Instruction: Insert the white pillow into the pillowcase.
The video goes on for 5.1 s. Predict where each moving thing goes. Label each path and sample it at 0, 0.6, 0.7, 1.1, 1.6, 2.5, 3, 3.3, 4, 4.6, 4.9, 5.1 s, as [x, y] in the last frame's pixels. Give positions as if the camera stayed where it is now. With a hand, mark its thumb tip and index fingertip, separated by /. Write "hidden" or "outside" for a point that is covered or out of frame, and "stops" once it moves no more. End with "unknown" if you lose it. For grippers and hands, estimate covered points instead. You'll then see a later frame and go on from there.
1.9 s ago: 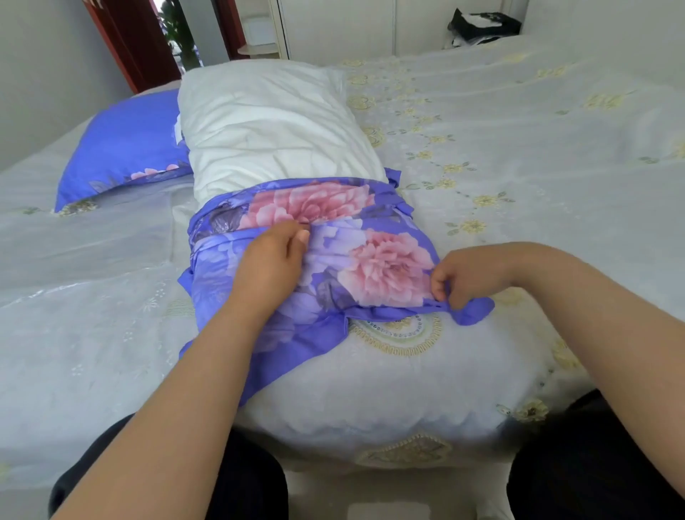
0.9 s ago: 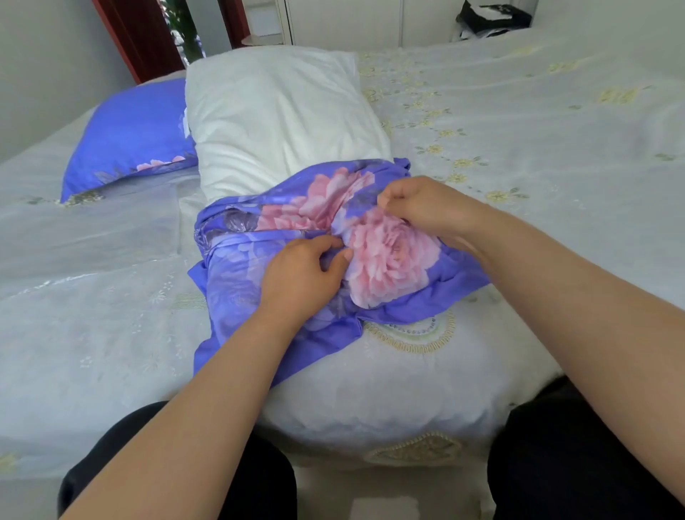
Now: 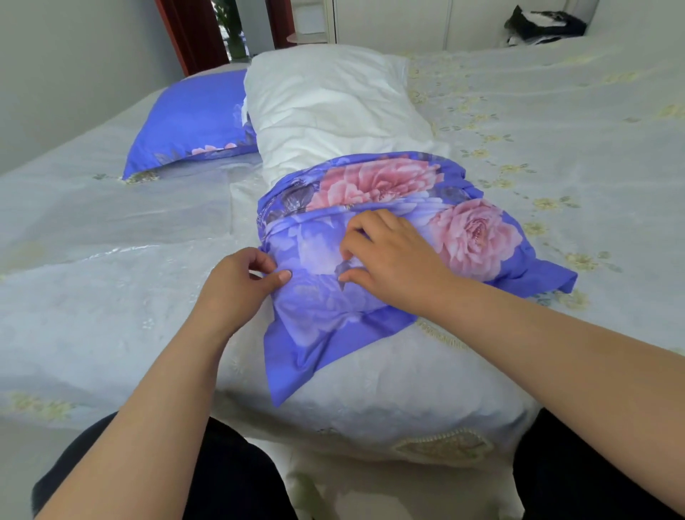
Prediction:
white pillow: [337, 109] [324, 109] [323, 110] [319, 111] [317, 112] [318, 132] [310, 123] [302, 126] [307, 114] [320, 114] [324, 114] [332, 111]
purple floral pillowcase: [391, 231] [392, 234] [392, 234] [391, 236] [397, 233] [397, 260] [401, 248] [388, 256] [387, 238] [388, 253] [385, 252] [397, 252]
left hand: [288, 272]/[275, 273] [281, 257]/[285, 268] [280, 258]/[285, 270] [297, 281]/[304, 278] [281, 236]/[282, 257] [316, 234]/[312, 260] [289, 275]/[297, 266] [283, 243]/[285, 257] [292, 182]/[285, 203] [307, 185]/[287, 198] [311, 180]/[300, 184] [402, 187]/[368, 177]
right hand: [343, 279]/[352, 256] [332, 235]/[350, 234] [330, 239]/[348, 238] [326, 264]/[331, 257] [328, 232]/[329, 220] [322, 235]/[339, 236] [331, 269]/[327, 251] [295, 309]/[292, 300] [320, 304]/[323, 305] [324, 334]/[315, 342] [320, 338]/[315, 352] [308, 331]/[314, 333]

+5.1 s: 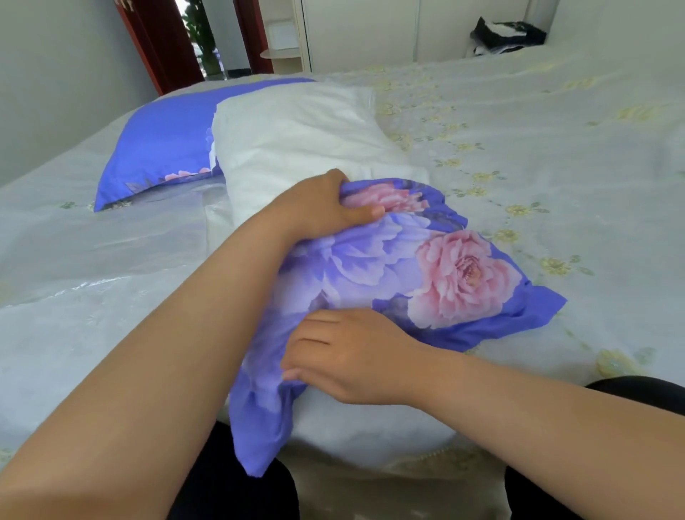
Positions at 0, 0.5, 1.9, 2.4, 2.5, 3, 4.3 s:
white pillow: [300, 137] [325, 134] [339, 121] [341, 125] [337, 128] [324, 127] [380, 5]
purple floral pillowcase: [375, 273] [379, 279] [392, 278] [379, 273] [377, 277] [363, 259] [395, 198]
left hand: [375, 207]/[342, 198] [389, 198]/[377, 203] [429, 182]/[388, 190] [354, 180]/[356, 173] [366, 186]/[354, 183] [337, 189]/[323, 182] [319, 223]/[301, 208]
right hand: [287, 363]/[294, 363] [467, 240]/[464, 239] [485, 262]/[508, 257] [477, 218]/[484, 224] [475, 212]/[484, 219] [452, 214]/[448, 207] [458, 139]/[443, 117]

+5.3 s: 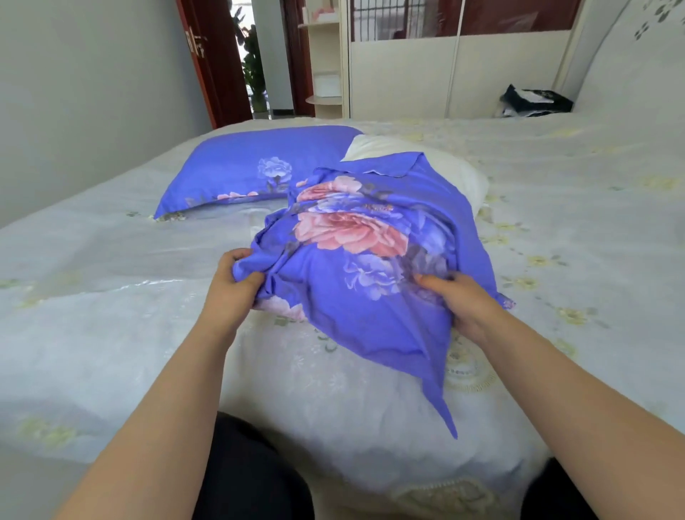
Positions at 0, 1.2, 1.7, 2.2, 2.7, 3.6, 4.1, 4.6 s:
white pillow: [444, 166] [410, 156] [384, 150] [369, 156] [371, 157] [387, 154] [408, 153] [416, 156]
purple floral pillowcase: [375, 257] [409, 265] [408, 278] [399, 275] [399, 275] [399, 273] [404, 262] [404, 257]
left hand: [261, 276]/[259, 256] [321, 338]/[323, 335] [291, 275]/[283, 280] [271, 265]/[269, 277] [284, 262]/[278, 273] [388, 257]/[378, 247] [415, 266]/[406, 245] [400, 253]/[393, 240]
right hand: [414, 273]/[417, 274] [378, 343]/[374, 344] [330, 233]/[330, 234] [341, 226]/[336, 218] [346, 228]/[347, 216] [451, 255]/[469, 241] [478, 234]/[477, 240] [481, 242]/[480, 246]

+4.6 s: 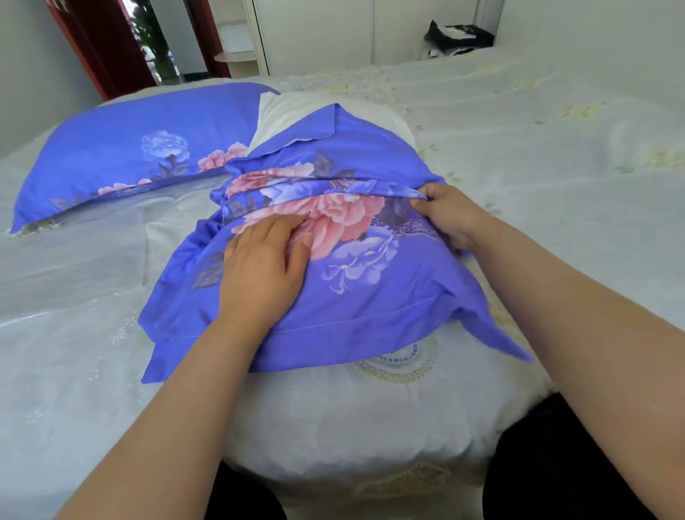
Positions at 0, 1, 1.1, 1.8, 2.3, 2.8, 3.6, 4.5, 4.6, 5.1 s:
white pillow: [310, 106] [298, 102] [297, 100] [356, 110] [358, 132] [367, 110] [253, 130] [261, 133] [266, 133] [273, 143]
purple floral pillowcase: [321, 236] [325, 241] [318, 237] [292, 240] [253, 243] [265, 234] [266, 318] [276, 309] [283, 304] [286, 308]
left hand: [306, 236]/[302, 219] [370, 334]/[351, 252] [351, 351]/[344, 257] [210, 279]/[199, 229] [208, 302]/[213, 303] [245, 308]/[208, 242] [150, 303]/[148, 271] [175, 241]/[158, 249] [184, 237]/[172, 246] [189, 265]/[168, 288]
right hand: [408, 203]/[407, 208] [416, 208]/[413, 165] [354, 251]/[345, 210] [371, 282]/[386, 282] [299, 297]/[297, 292] [320, 249]/[305, 235] [195, 323]/[207, 275] [384, 265]/[376, 246] [386, 253]/[383, 224] [394, 282]/[407, 295]

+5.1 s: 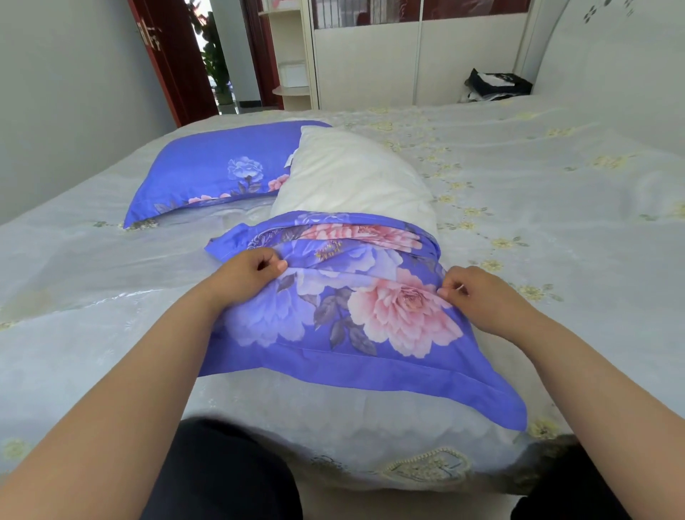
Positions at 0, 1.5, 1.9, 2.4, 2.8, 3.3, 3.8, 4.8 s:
white pillow: [359, 180] [372, 185] [362, 182] [367, 175] [459, 204] [454, 253] [456, 255] [523, 253]
purple floral pillowcase: [353, 300] [309, 297] [312, 300] [322, 286] [287, 260] [278, 286] [276, 292] [318, 287]
left hand: [284, 262]/[271, 276] [205, 262]/[206, 271] [237, 303]/[226, 319] [265, 283]/[239, 293] [232, 202]/[215, 200] [225, 262]/[228, 271] [194, 309]/[207, 329] [189, 296]/[198, 311]
right hand: [437, 289]/[447, 300] [326, 257]/[316, 246] [277, 243]/[293, 217] [403, 215]/[407, 233] [382, 173]/[393, 194] [327, 245]/[349, 261] [344, 301]/[344, 325] [397, 219]/[412, 211]

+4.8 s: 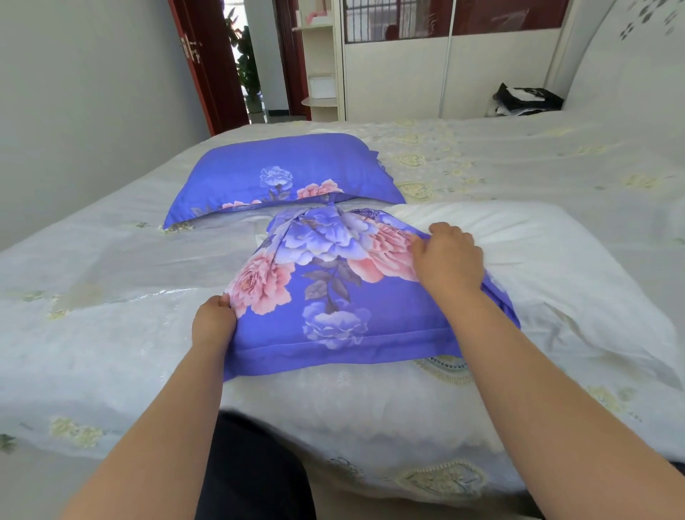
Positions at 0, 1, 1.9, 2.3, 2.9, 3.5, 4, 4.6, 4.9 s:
white pillow: [546, 273] [542, 277] [543, 201] [555, 204] [579, 286] [582, 298] [616, 282] [602, 300] [584, 307]
purple floral pillowcase: [342, 295] [341, 300] [347, 316] [352, 304] [369, 303] [382, 298] [392, 296] [373, 295] [363, 293]
left hand: [222, 297]/[229, 311] [258, 197]/[269, 209] [249, 171]/[262, 202] [217, 185]/[229, 209] [221, 202]/[223, 214] [296, 228]/[281, 224] [296, 256]/[277, 270] [289, 255]/[280, 241] [353, 317]/[336, 319]
right hand: [422, 235]/[437, 227] [448, 277]/[453, 278] [356, 224]/[374, 231] [425, 174]/[434, 185] [513, 157]/[504, 176] [503, 195]/[507, 191] [500, 231]/[519, 242] [510, 263]/[527, 268] [495, 322]/[505, 348]

